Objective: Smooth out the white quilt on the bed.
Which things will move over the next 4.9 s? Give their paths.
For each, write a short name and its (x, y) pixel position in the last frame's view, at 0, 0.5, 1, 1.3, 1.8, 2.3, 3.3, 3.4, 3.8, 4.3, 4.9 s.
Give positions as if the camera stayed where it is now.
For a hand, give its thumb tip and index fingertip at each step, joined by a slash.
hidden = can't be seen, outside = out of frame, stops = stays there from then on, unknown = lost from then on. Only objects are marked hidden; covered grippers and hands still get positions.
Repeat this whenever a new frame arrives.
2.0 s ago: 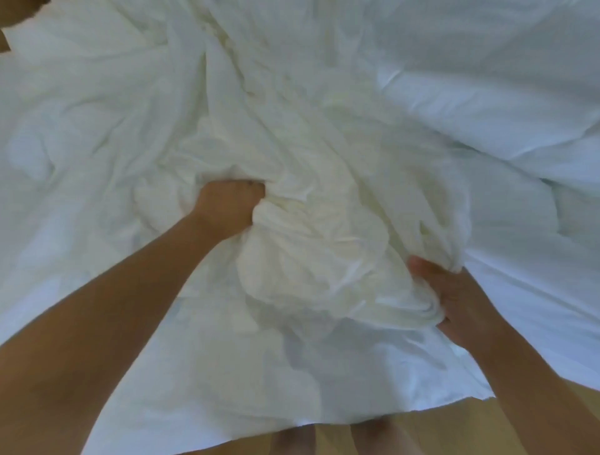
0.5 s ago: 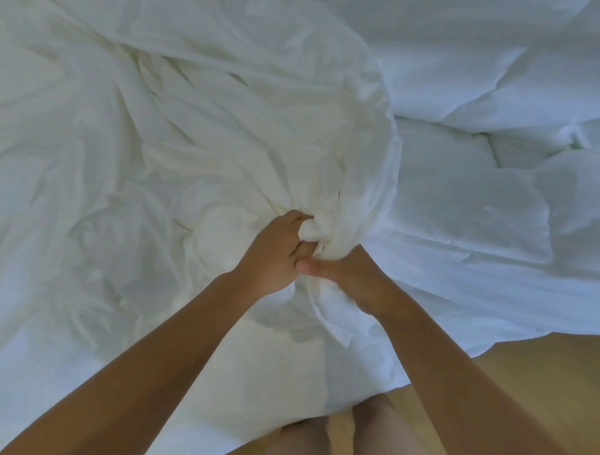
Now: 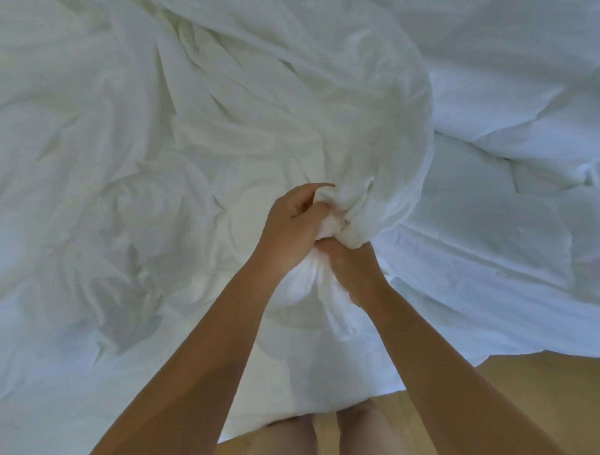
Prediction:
white duvet cover: (244, 159) (226, 161) (223, 169) (236, 183) (224, 184) (258, 183) (218, 188) (218, 188) (200, 204) (99, 285) (101, 307)
white quilt: (511, 188) (511, 188) (511, 188) (511, 188) (511, 188) (511, 188) (309, 198) (292, 198) (229, 202) (136, 268) (116, 291)
left hand: (324, 207)/(345, 196) (247, 216)/(237, 228) (212, 240)/(221, 249) (266, 218)/(275, 235) (379, 262)/(383, 287) (356, 210)/(368, 239) (101, 369)/(93, 370) (67, 370)/(45, 373) (57, 330)/(50, 329) outside outside
right hand: (314, 242)/(313, 229) (273, 255)/(279, 243) (282, 238)/(269, 237) (374, 255)/(355, 241) (360, 234)/(346, 227) (414, 245)/(398, 245) (180, 332)/(158, 310) (124, 351)/(107, 325) (83, 366)/(92, 312) outside outside

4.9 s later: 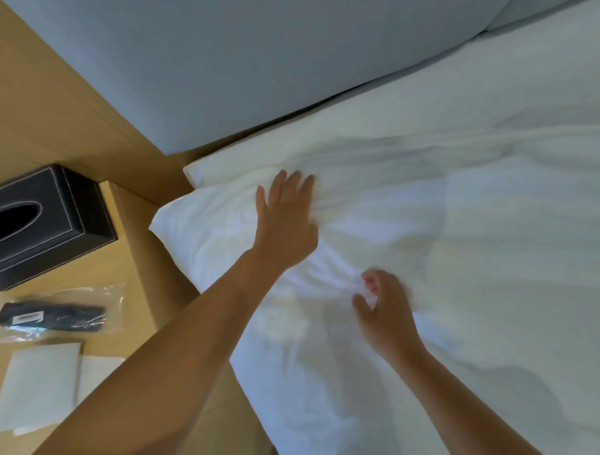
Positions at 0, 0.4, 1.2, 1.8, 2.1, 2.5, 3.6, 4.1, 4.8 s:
white duvet cover: (431, 281) (476, 303) (546, 278) (449, 241) (456, 255) (442, 265) (452, 315) (470, 322) (504, 368)
white quilt: (441, 281) (529, 299) outside (468, 238) (485, 261) (478, 288) (502, 364) (522, 379) outside
left hand: (309, 219)/(306, 169) (463, 220)/(451, 240) outside/(537, 131) (362, 123)/(351, 117) (365, 117)/(348, 107) (481, 294)/(456, 241) (557, 368)/(537, 371) outside/(593, 439) outside
right hand: (357, 299)/(360, 278) (475, 225)/(477, 189) outside/(580, 171) (365, 182)/(386, 149) (415, 244)/(435, 212) (484, 305)/(537, 284) (595, 432)/outside outside outside

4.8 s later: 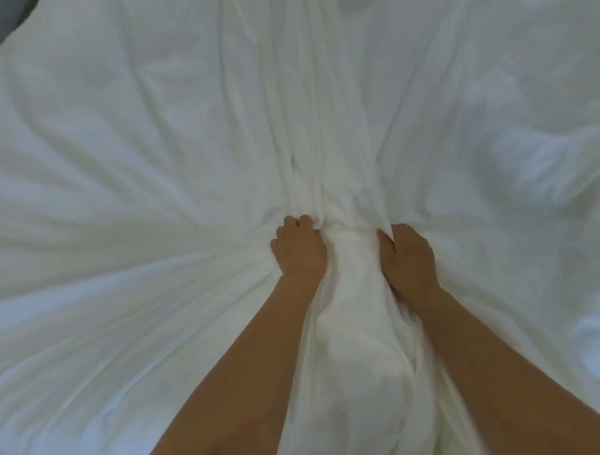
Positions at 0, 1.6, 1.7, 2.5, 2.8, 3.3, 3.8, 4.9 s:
white duvet cover: (272, 225) (440, 193) (426, 195) (494, 357) (440, 450) (415, 405) (419, 397) outside
white quilt: (469, 216) outside stops
left hand: (318, 226)/(306, 220) outside/(541, 280) (569, 312)/(523, 300) outside/(559, 437) outside outside/(572, 441) (430, 405)/(426, 395) outside/(575, 393)
right hand: (379, 230)/(384, 230) outside outside/(554, 288) outside outside outside outside outside

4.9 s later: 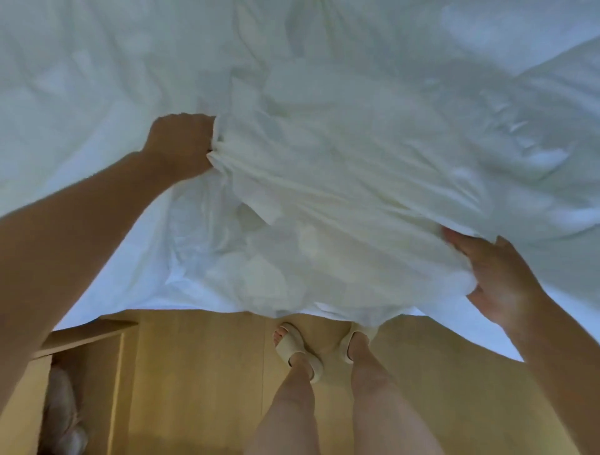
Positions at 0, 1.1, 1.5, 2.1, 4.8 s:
white duvet cover: (253, 159) (250, 134) (238, 117) (204, 132) (288, 94)
left hand: (219, 148)/(205, 136) (372, 164)/(362, 172) (419, 167)/(426, 188) (312, 208)/(284, 186) (430, 121)/(378, 141)
right hand: (437, 229)/(429, 225) (388, 193)/(388, 182) unknown

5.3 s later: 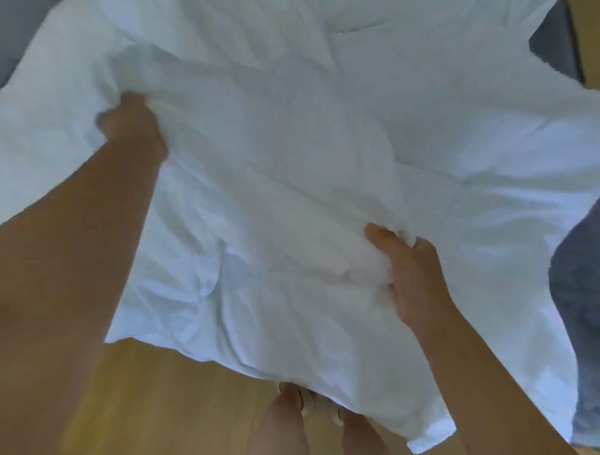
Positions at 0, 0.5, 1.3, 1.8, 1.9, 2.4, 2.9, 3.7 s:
white duvet cover: (225, 169) (189, 146) (201, 103) (221, 134) (231, 145) (241, 160) (221, 157) (278, 153)
white quilt: (478, 197) (434, 203) (413, 163) (430, 201) (443, 206) (461, 209) (460, 175) (470, 198)
left hand: (159, 120)/(163, 128) (287, 161)/(288, 167) (257, 64)/(255, 72) (306, 152)/(304, 167) (282, 131)/(284, 138) (319, 217)/(306, 221) (321, 208)/(303, 217) (429, 190)/(381, 126)
right hand: (362, 225)/(357, 230) (303, 216)/(310, 208) (311, 186)/(314, 174) (308, 240)/(305, 231) (327, 256)/(324, 248) (347, 229)/(344, 228) (341, 202)/(327, 212) (481, 205)/(503, 240)

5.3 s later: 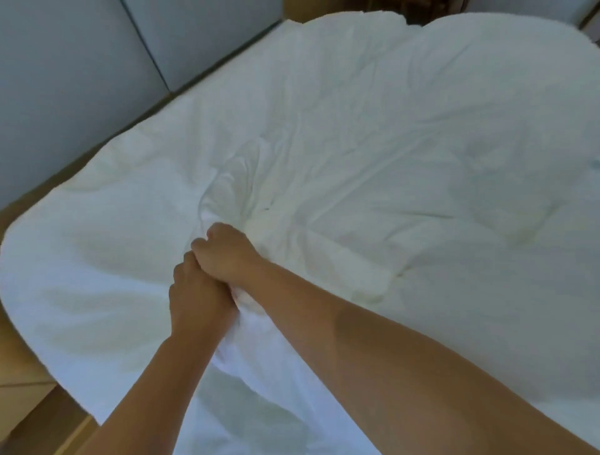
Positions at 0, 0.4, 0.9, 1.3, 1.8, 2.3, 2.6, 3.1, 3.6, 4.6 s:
white duvet cover: (169, 188) (435, 151) (450, 170) (323, 207) (430, 292) outside outside outside outside outside
white quilt: (403, 206) (489, 173) (490, 193) (398, 164) (432, 178) (532, 257) stops
left hand: (225, 275)/(209, 260) outside (491, 250)/(504, 235) (312, 193)/(331, 178) (467, 252)/(432, 223) outside outside outside outside outside
right hand: (201, 237)/(209, 239) outside (568, 243)/(563, 246) (389, 180)/(427, 157) (501, 275)/(508, 270) outside outside outside outside outside

